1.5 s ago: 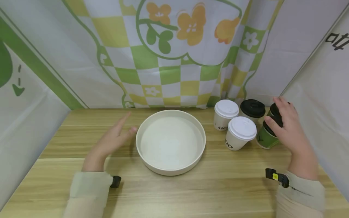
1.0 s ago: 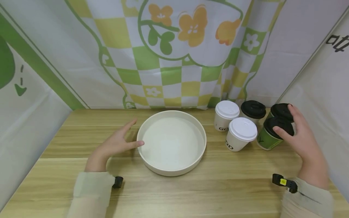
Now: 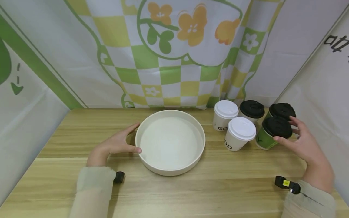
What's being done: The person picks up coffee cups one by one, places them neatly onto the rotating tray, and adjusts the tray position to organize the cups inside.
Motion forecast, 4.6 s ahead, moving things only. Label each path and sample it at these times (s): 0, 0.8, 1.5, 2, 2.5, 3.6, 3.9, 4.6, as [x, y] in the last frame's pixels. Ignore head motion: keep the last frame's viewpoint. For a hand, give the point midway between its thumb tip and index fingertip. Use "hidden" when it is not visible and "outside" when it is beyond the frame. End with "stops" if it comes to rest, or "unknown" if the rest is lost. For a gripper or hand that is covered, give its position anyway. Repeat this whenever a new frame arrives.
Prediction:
green cup with black lid: [272, 133] [273, 132] [273, 130] [277, 128] [280, 121] [273, 104] [263, 100] [230, 105]
right hand: [275, 125] [269, 127] [271, 124] [274, 122] [277, 118] [269, 103] [259, 99] [226, 102]

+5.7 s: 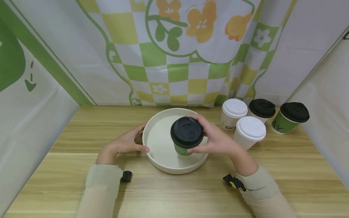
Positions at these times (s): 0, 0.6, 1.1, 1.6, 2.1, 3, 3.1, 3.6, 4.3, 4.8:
green cup with black lid: [187, 136] [179, 147] [178, 149] stops
right hand: [181, 133] [174, 144] [173, 148] [173, 148] [175, 147] [182, 147] unknown

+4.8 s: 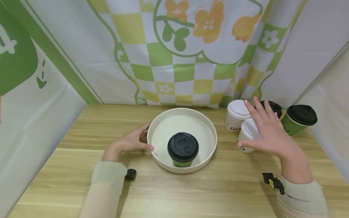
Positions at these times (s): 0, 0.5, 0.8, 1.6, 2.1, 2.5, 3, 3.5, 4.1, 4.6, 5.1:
right hand: [235, 122] [243, 123] [244, 124] [244, 126] [244, 127] [245, 127] [246, 128] [245, 128] [241, 126] [237, 127] [234, 128]

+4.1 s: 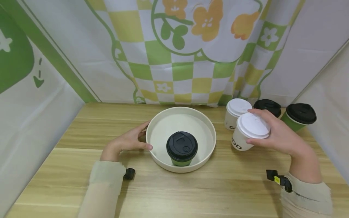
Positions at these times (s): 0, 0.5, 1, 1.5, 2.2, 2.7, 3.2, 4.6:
white cup with white lid: [250, 131] [246, 132] [242, 132] [240, 132] [242, 133] [240, 134] [238, 135] [237, 135]
right hand: [240, 125] [236, 126] [233, 127] [230, 127] [232, 128] [230, 129] [228, 130] [227, 130]

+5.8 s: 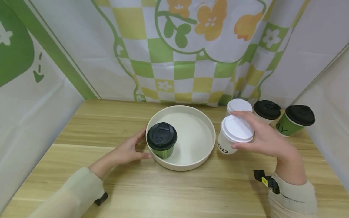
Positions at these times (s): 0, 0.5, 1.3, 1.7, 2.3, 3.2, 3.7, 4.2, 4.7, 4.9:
white cup with white lid: [235, 134] [231, 131] [213, 130] [201, 135] [191, 141] [187, 147] stops
right hand: [225, 129] [221, 127] [204, 126] [192, 131] [182, 138] [177, 146] [178, 147] [179, 144] [184, 141] [186, 138]

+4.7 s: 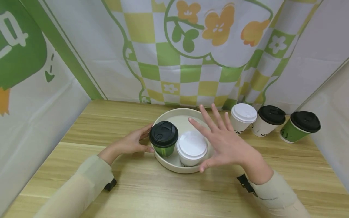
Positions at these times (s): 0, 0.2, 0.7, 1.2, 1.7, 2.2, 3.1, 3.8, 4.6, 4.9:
green cup with black lid: [299, 127] [299, 127] [299, 127] [299, 127] [299, 127] [299, 127] [299, 127] [299, 127] [305, 128] [308, 128]
right hand: [189, 143] [192, 140] [208, 132] [235, 118] [258, 112] [276, 109] [298, 114] [300, 118] [296, 119] [297, 120]

